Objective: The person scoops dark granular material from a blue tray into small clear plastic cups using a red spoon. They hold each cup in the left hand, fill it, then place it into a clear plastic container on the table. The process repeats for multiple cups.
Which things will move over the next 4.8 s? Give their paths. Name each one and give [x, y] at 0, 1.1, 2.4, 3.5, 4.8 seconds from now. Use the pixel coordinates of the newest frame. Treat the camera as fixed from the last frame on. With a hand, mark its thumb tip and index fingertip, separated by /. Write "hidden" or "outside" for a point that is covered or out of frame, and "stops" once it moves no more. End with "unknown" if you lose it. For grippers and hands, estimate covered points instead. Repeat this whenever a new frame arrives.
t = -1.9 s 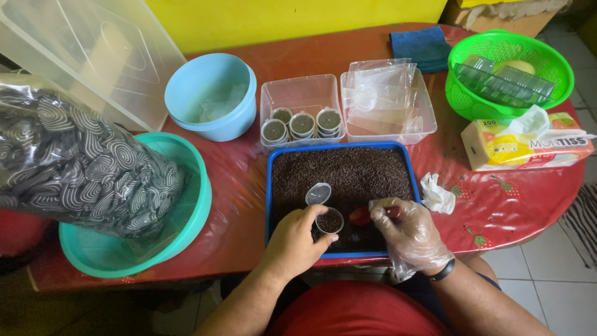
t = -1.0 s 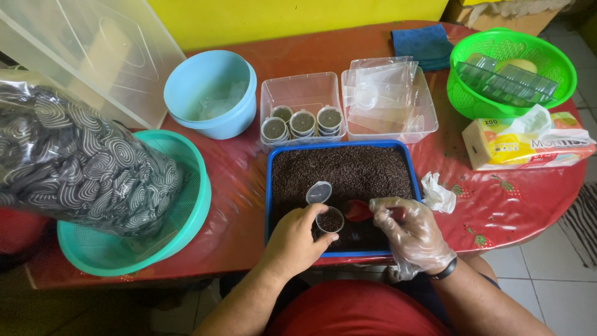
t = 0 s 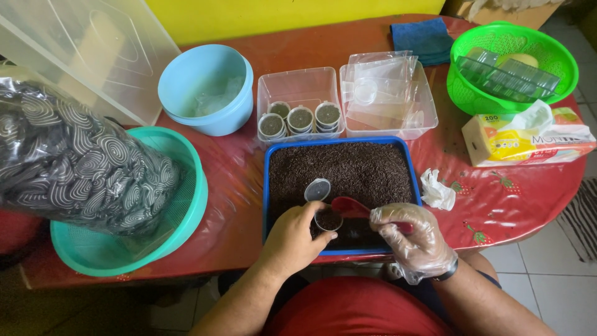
red plastic spoon: [364, 212] [369, 211] [374, 203] [366, 207] [364, 205]
right hand: [387, 224]/[380, 219] [381, 208]/[373, 210] [389, 209]/[378, 206] [392, 217]/[380, 216] [378, 205]/[366, 202]

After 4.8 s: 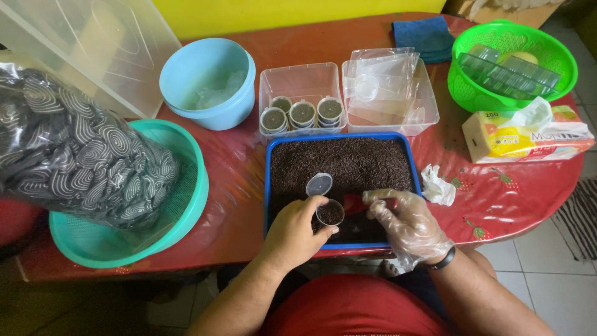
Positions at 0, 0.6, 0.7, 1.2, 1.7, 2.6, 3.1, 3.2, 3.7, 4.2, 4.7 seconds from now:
red plastic spoon: [364, 203] [371, 208] [369, 206] [374, 200] [370, 203] [365, 200] [360, 205] [359, 206] [373, 187] [371, 187] [363, 200]
right hand: [378, 203]/[366, 200] [383, 203]/[376, 203] [379, 202]/[374, 200] [394, 212]/[382, 204] [381, 203]/[370, 203] [386, 208]/[376, 202] [367, 199]/[359, 196] [366, 199]/[358, 196] [389, 180]/[382, 180] [389, 179]/[380, 178] [375, 188]/[367, 188]

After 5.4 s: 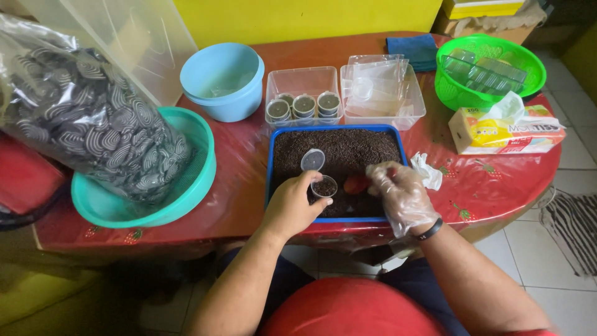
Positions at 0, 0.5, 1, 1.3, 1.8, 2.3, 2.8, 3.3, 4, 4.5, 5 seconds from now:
small clear plastic cup with hinged lid: [324, 187] [329, 194] [332, 196] [332, 197] [332, 197] [333, 196] [332, 194] [331, 192] [330, 191] stops
red plastic spoon: [366, 182] [371, 184] [361, 194] [372, 185] [361, 197] [372, 184] [373, 181] [366, 183] [372, 173] [368, 181] [361, 181]
left hand: [326, 202]/[319, 177] [333, 208]/[326, 183] [336, 211]/[329, 185] [336, 213]/[329, 186] [336, 212]/[330, 187] [336, 211]/[330, 185] [336, 210]/[330, 182] [335, 208]/[329, 180] [334, 206]/[328, 179] stops
right hand: [380, 168]/[372, 172] [391, 177]/[383, 176] [371, 194]/[365, 193] [394, 188]/[385, 184] [373, 200]/[366, 194] [391, 186]/[382, 183] [390, 179]/[380, 180] [380, 180]/[370, 185] [389, 178]/[380, 175] [383, 177]/[374, 180] [376, 181]/[367, 182]

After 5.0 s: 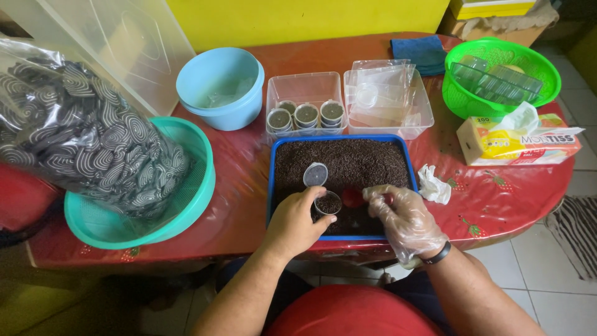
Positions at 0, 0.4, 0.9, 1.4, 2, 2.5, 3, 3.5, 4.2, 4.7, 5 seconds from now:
small clear plastic cup with hinged lid: [327, 203] [327, 202] [313, 193] [316, 187] [321, 193] stops
red plastic spoon: [362, 197] [367, 188] [369, 187] [356, 194] [354, 181] [349, 198] [360, 181] [355, 192] [352, 194] [356, 184] [359, 189]
left hand: [331, 219]/[325, 191] [331, 219]/[323, 191] [322, 205]/[313, 179] [322, 199]/[312, 174] [325, 207]/[316, 180] stops
right hand: [377, 197]/[368, 198] [392, 189]/[380, 188] [385, 182]/[376, 180] [357, 187]/[350, 184] [368, 181]/[360, 177] [351, 194]/[346, 193] [367, 181]/[360, 177] [360, 181]/[355, 180] [353, 190]/[349, 187] [369, 182]/[365, 178] [367, 187]/[360, 183]

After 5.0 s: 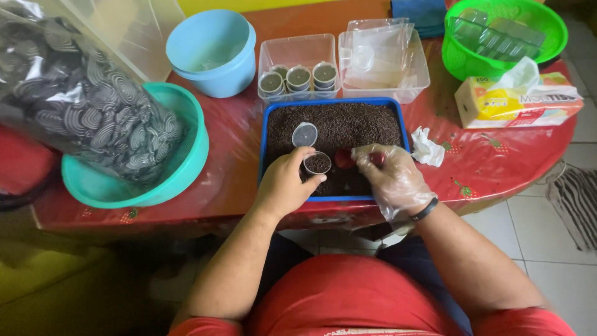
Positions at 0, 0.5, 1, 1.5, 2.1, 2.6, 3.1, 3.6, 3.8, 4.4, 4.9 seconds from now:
small clear plastic cup with hinged lid: [316, 163] [326, 166] [323, 166] [323, 160] [326, 159] stops
red plastic spoon: [354, 159] [368, 155] [366, 165] [354, 161] [363, 146] [358, 160] [370, 145] [362, 157] [368, 142] [355, 156] [366, 139]
left hand: [322, 179]/[313, 150] [330, 181]/[324, 152] [330, 179]/[323, 149] [329, 178]/[323, 145] [329, 175]/[323, 146] [329, 172]/[321, 143] stops
right hand: [361, 156]/[354, 153] [380, 154]/[377, 152] [377, 167]/[374, 162] [366, 163]/[360, 159] [385, 156]/[378, 153] [367, 158]/[362, 155] [384, 149]/[380, 143] [371, 153]/[365, 152] [383, 144]/[379, 142] [363, 153]/[359, 151] [382, 146]/[376, 142]

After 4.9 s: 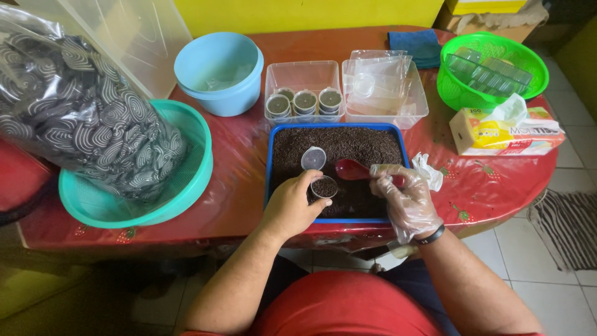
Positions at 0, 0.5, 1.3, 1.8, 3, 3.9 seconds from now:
small clear plastic cup with hinged lid: [324, 188] [324, 188] [324, 186] [325, 186] [332, 181] [332, 178]
red plastic spoon: [364, 173] [360, 185] [357, 188] [366, 171] hidden hidden
left hand: [327, 203]/[321, 174] [327, 204]/[321, 174] [327, 203]/[321, 173] [328, 202]/[322, 172] [340, 194]/[330, 164] [339, 193]/[332, 162]
right hand: [379, 181]/[374, 176] [370, 179]/[364, 179] [366, 184]/[361, 183] [384, 177]/[379, 172] [347, 203]/[340, 171] [347, 201]/[333, 172]

